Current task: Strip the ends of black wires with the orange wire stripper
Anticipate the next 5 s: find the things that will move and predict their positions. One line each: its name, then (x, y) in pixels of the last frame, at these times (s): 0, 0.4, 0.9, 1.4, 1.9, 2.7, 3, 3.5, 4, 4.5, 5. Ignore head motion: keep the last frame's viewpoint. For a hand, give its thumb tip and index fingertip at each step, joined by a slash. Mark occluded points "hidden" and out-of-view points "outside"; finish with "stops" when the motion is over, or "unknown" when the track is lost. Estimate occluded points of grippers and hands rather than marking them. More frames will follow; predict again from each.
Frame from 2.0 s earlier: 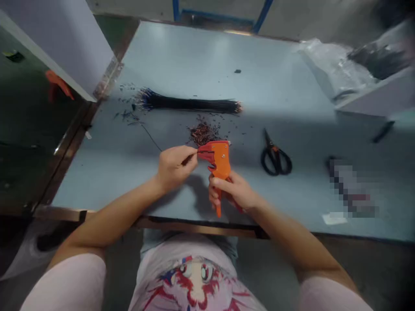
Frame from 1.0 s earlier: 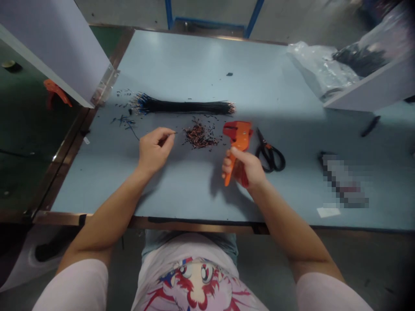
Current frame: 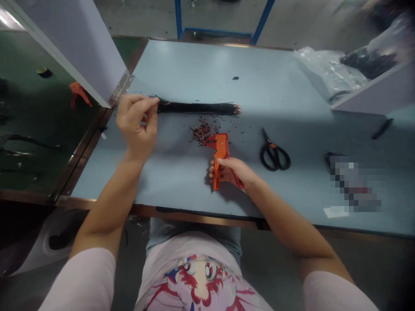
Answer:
orange wire stripper: (221, 154) (221, 154) (232, 150) (232, 150) (259, 136) (237, 144) (232, 148) (227, 151) (224, 157) (222, 161) (225, 161)
single black wire: (137, 107) (136, 158) (171, 160) (181, 157) (192, 139) (183, 158) (175, 165) (169, 161) (169, 162) (168, 161) (173, 164)
left hand: (156, 105)/(158, 102) (165, 145)/(170, 142) (204, 148)/(206, 149) (211, 167)/(214, 167) (181, 139)/(183, 139) (174, 150)/(170, 140) (208, 165)/(207, 165) (197, 148)/(196, 149) (198, 149)/(198, 150) (196, 148)/(199, 148) (207, 160)/(209, 161)
right hand: (216, 161)/(214, 163) (215, 161)/(214, 163) (220, 158)/(221, 154) (215, 165)/(217, 159) (237, 146)/(243, 143) (223, 159)/(226, 153) (216, 163)/(220, 158) (219, 165)/(216, 161) (223, 172)/(213, 169) (223, 177)/(212, 173) (225, 179)/(213, 175)

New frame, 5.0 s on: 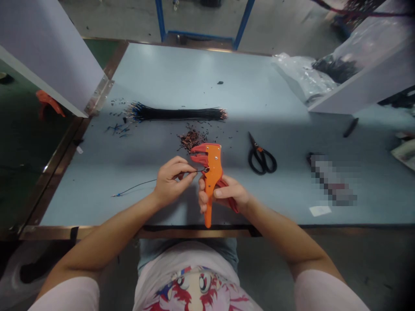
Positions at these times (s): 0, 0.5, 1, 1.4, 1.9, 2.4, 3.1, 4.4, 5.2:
orange wire stripper: (213, 173) (213, 175) (214, 174) (213, 174) (213, 174) (217, 154) (211, 165) (208, 170) (210, 172)
single black wire: (158, 180) (160, 180) (160, 180) (161, 180) (161, 182) (143, 173) (142, 166) (147, 168) (148, 169)
left hand: (195, 172)/(197, 173) (199, 176)/(202, 175) (199, 176)/(202, 176) (199, 176)/(202, 176) (199, 175)/(201, 175) (179, 157)/(182, 155) (177, 154)/(179, 152) (182, 162)/(185, 161) (183, 165)/(186, 164)
right hand: (214, 194)/(202, 188) (212, 195)/(202, 193) (208, 190)/(208, 193) (206, 192)/(209, 195) (205, 189)/(211, 196) (218, 152)/(211, 161) (201, 182)/(201, 178) (200, 184)/(201, 189) (201, 187)/(208, 196)

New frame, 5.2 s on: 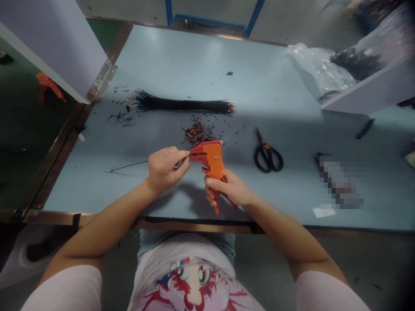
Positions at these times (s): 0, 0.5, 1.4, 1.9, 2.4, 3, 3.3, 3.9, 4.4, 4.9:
orange wire stripper: (216, 167) (237, 149) (216, 164) stops
left hand: (188, 158)/(190, 157) (180, 147)/(182, 148) (187, 153)/(190, 153) (188, 154)/(191, 154) (183, 148)/(184, 152) (187, 151)/(187, 154) (189, 153)/(189, 155) (188, 154)/(191, 156) (187, 154)/(189, 158) (187, 154)/(188, 158)
right hand: (205, 182)/(212, 191) (226, 157)/(225, 165) (210, 180)/(206, 179) (210, 182)/(204, 180) (213, 183)/(205, 180) (214, 179)/(206, 177) (212, 184)/(204, 180) (206, 182)/(205, 185) (204, 181)/(210, 189) (205, 174)/(214, 186)

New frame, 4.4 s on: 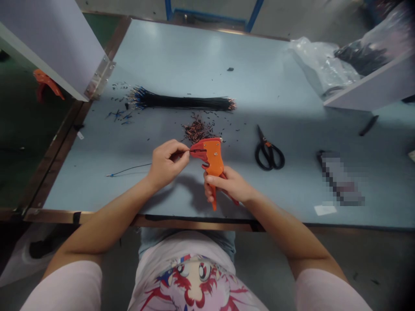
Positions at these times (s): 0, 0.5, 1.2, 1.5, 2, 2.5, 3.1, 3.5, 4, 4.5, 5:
orange wire stripper: (215, 164) (216, 162) (216, 154) (214, 155) (215, 159) (215, 161) (215, 161) (214, 162) (215, 163) (216, 157) (214, 157)
single black wire: (154, 163) (154, 162) (123, 161) (145, 161) (154, 162) (157, 163) (156, 161) (155, 162) (155, 161) (158, 159) (157, 158)
left hand: (187, 152)/(189, 156) (186, 152)/(187, 156) (155, 134)/(155, 137) (178, 139)/(179, 139) (185, 145)/(185, 145) (189, 149)/(190, 150) stops
right hand: (204, 179)/(210, 187) (206, 172)/(215, 184) (211, 161)/(207, 166) (210, 163)/(206, 167) (213, 172)/(204, 172) (210, 177)/(203, 176) (205, 177)/(204, 179) (207, 180)/(204, 178) (206, 176)/(207, 183) (207, 167)/(213, 179) (209, 160)/(209, 172)

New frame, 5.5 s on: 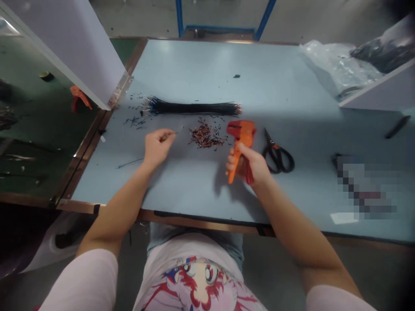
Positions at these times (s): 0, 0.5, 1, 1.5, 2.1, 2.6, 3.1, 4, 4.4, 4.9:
orange wire stripper: (243, 143) (220, 156) (220, 160) (220, 165) (220, 165) (220, 166) (220, 165) (225, 151) (224, 151) (221, 151)
single black wire: (149, 154) (161, 155) (173, 168) (175, 173) (175, 172) (175, 173) (175, 173) (158, 159) (152, 155) (154, 150)
left hand: (174, 133)/(175, 135) (186, 141)/(183, 141) (201, 157)/(197, 156) (209, 164)/(208, 162) (212, 166)/(211, 164) (211, 168)/(212, 163) (212, 168)/(211, 164) (184, 148)/(184, 131) (176, 141)/(178, 139) (178, 137)/(182, 134)
right hand: (236, 142)/(233, 152) (215, 162)/(211, 168) (221, 171)/(210, 173) (221, 177)/(210, 180) (217, 176)/(213, 182) (213, 176)/(213, 183) (213, 174)/(215, 185) (224, 151)/(216, 160) (223, 152)/(215, 161) (221, 153)/(213, 160)

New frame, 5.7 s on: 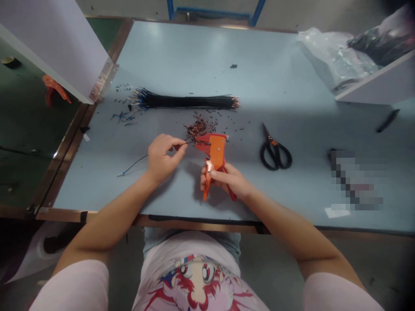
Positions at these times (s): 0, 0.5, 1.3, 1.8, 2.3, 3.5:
orange wire stripper: (217, 158) (218, 160) (217, 163) (217, 164) (235, 146) (215, 163)
single black wire: (152, 152) (156, 153) (158, 154) (159, 157) (150, 150) (161, 157)
left hand: (185, 145)/(185, 146) (189, 151)/(191, 149) (189, 152)/(192, 152) (188, 153)/(190, 155) (179, 143)/(181, 143) (190, 150)/(192, 150)
right hand: (209, 173)/(204, 172) (210, 174)/(205, 177) (210, 175)/(206, 182) (208, 175)/(212, 189) (227, 148)/(224, 161) (210, 178)/(204, 178)

